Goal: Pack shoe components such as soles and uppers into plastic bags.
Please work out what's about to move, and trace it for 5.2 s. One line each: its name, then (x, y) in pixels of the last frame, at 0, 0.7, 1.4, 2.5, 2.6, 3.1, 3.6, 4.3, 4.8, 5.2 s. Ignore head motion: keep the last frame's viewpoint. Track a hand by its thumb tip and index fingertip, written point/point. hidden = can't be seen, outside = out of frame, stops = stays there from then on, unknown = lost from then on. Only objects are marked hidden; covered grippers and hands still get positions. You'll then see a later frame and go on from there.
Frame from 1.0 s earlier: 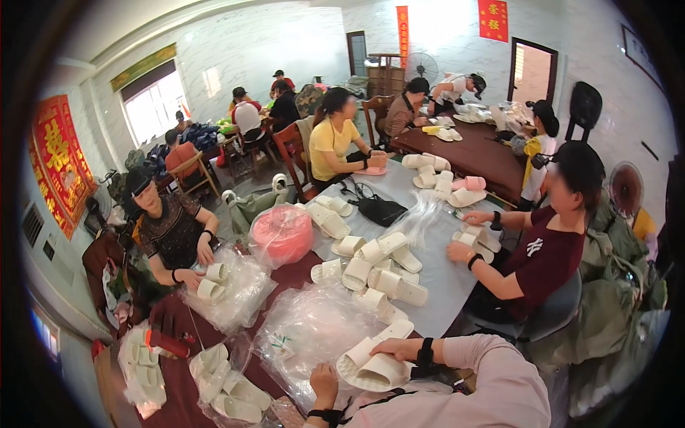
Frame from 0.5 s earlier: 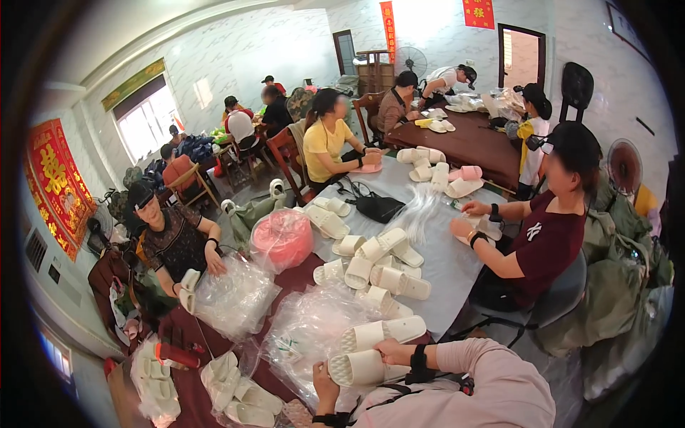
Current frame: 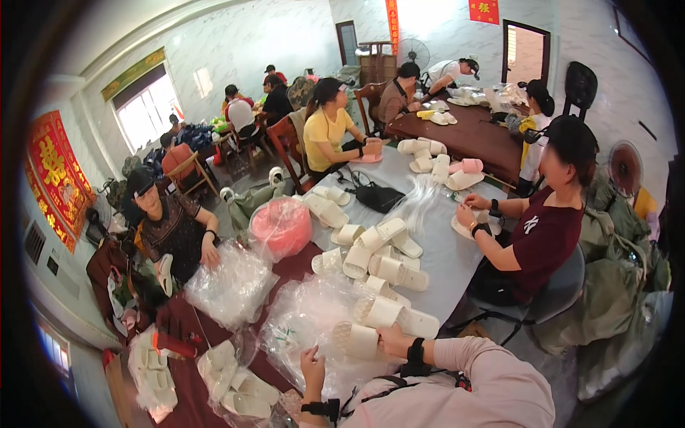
pair of white slide slippers: (380, 327) (392, 327) (376, 345) (379, 325) (380, 327) (361, 332) (379, 328) (382, 330) (378, 336) (375, 343)
left hand: (324, 357)/(318, 347) (322, 362)/(314, 344) (338, 361)/(329, 343) (337, 359)/(328, 340) (343, 363)/(333, 342) (339, 366)/(334, 345) (348, 365)/(351, 341) (356, 357)/(349, 338) (355, 345)/(347, 335) (355, 336)/(353, 336)
right hand: (377, 332)/(380, 325) (400, 319)/(395, 317) (373, 337)/(377, 340) (376, 319)/(371, 321) (371, 318)/(365, 321) (348, 326)/(342, 328) (367, 321)/(361, 323) (369, 331)/(367, 335) (367, 348)/(364, 347) (362, 349)/(364, 351)

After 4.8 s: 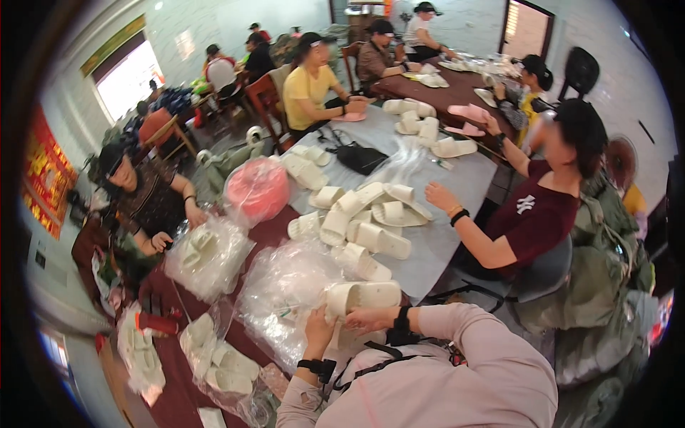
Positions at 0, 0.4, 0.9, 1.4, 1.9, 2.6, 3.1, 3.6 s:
pair of white slide slippers: (359, 308) (356, 315) (350, 309) (331, 310) (340, 313) (349, 311) (350, 312) (327, 304)
clear plastic bag: (294, 300) (303, 293) (303, 299) (301, 307) (307, 304) (314, 304) (323, 306) (325, 315)
left hand: (335, 317)/(327, 306) (335, 308)/(333, 308) (341, 317)/(339, 317) (340, 343)/(337, 355) (346, 349)/(337, 356) (347, 353)/(345, 353) (347, 349)/(347, 349) (275, 323)/(286, 329)
right hand: (347, 320)/(344, 320) (342, 321)/(344, 324) (338, 322)/(339, 325) (339, 315)/(340, 314) (346, 298)/(349, 287) (373, 300)/(372, 296) (374, 297)/(375, 296) (353, 271)/(360, 276)

